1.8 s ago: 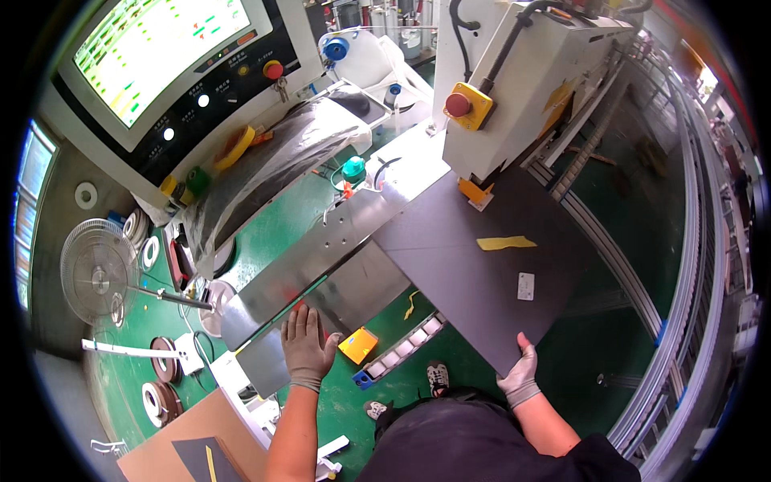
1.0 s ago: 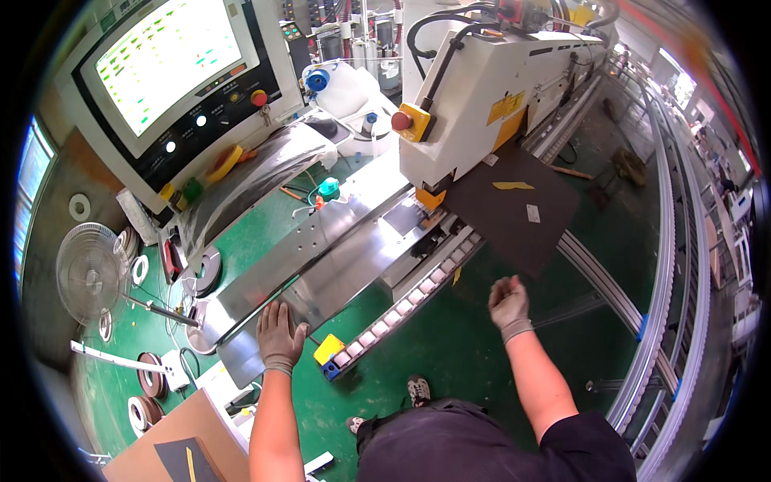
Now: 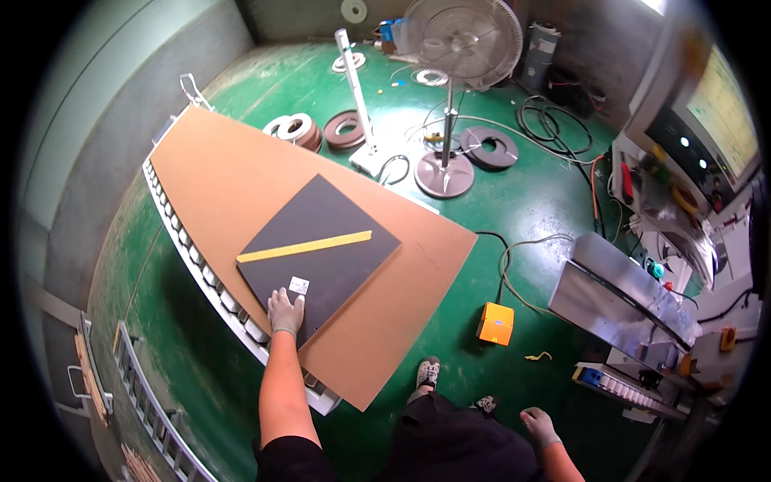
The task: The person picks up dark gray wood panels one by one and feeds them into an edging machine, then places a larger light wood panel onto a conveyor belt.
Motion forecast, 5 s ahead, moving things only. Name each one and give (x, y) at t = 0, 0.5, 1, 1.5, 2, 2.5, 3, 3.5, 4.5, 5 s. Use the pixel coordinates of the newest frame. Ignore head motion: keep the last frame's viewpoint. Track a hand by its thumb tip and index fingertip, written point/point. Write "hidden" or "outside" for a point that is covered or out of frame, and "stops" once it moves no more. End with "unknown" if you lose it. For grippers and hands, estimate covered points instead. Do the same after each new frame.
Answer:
dark gray panel with long diagonal yellow tape: (316, 255) (331, 274) (337, 329) (358, 330) (528, 316) (643, 381) (665, 383) (676, 385) hidden (656, 408)
left hand: (303, 297)/(282, 288) (342, 333)/(318, 315) (326, 389)/(327, 393) (316, 379)/(328, 385) (367, 323)/(376, 327) (445, 310)/(447, 324) (501, 346)/(480, 350) (529, 372)/(520, 361) (595, 348)/(605, 329) (538, 357)/(545, 359)
right hand: (523, 414)/(523, 414) (498, 352)/(500, 349) (456, 337)/(455, 343) (470, 358)/(470, 351) (537, 397)/(539, 381) (622, 431)/(581, 420) (606, 441)/(599, 425) (611, 441)/(601, 430) (683, 413)/(684, 412) (607, 437)/(611, 423)

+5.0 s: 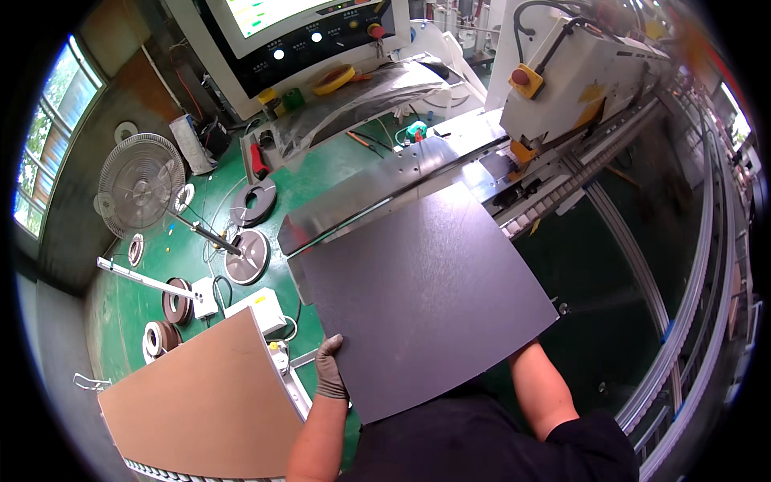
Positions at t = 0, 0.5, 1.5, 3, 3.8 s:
dark gray panel with long diagonal yellow tape: (422, 299) (425, 278) (484, 232) hidden hidden
left hand: (337, 339)/(349, 332) (339, 309)/(354, 306) (353, 268)/(342, 255) (372, 260)/(357, 247) (457, 480)/(456, 473)
right hand: (518, 285)/(502, 276) (522, 315)/(494, 301) (475, 312)/(468, 311) (501, 233)/(496, 232) (310, 325)/(317, 331)

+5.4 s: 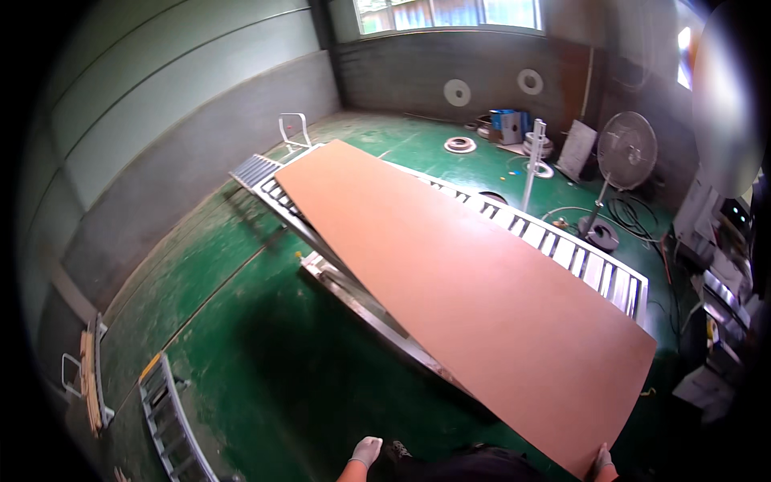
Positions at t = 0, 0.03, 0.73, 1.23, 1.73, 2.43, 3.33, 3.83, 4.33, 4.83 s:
large light wood panel: (470, 283) (472, 283) (429, 306) (416, 297) (406, 283) (454, 298) (529, 462) outside outside outside
left hand: (379, 440)/(378, 444) (382, 435)/(380, 439) (335, 320)/(344, 328) (322, 282)/(339, 283) (308, 276)/(317, 288) (373, 243)/(384, 255) (485, 340)/(479, 362) (502, 452)/(489, 463) outside outside
right hand: (597, 446)/(597, 446) (595, 452)/(596, 452) (508, 319)/(528, 311) (501, 254)/(507, 259) (504, 263)/(511, 272) (492, 242)/(505, 260) (418, 266)/(458, 296) outside unknown

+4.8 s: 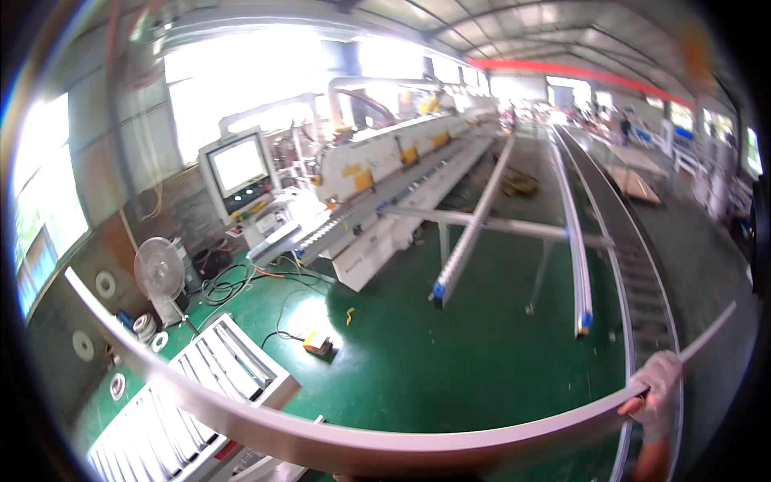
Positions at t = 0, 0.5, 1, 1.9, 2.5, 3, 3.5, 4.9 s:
large light wood panel: (404, 458) (417, 345) (425, 330) (425, 345) (433, 306) (413, 291) (368, 279) (367, 271)
left hand: (392, 415)/(410, 419) (395, 390)/(410, 393) (388, 392)/(402, 397) (394, 409)/(416, 408) (342, 346)/(352, 346) (293, 309)/(283, 312) (274, 291)/(266, 285) (278, 267)/(276, 263)
right hand: (610, 415)/(639, 388) (581, 287)/(602, 291) (551, 289)/(563, 299) (539, 297)/(548, 289) (513, 298)/(524, 287) (485, 285)/(497, 276) (466, 301)/(474, 292) (486, 356)/(484, 357)

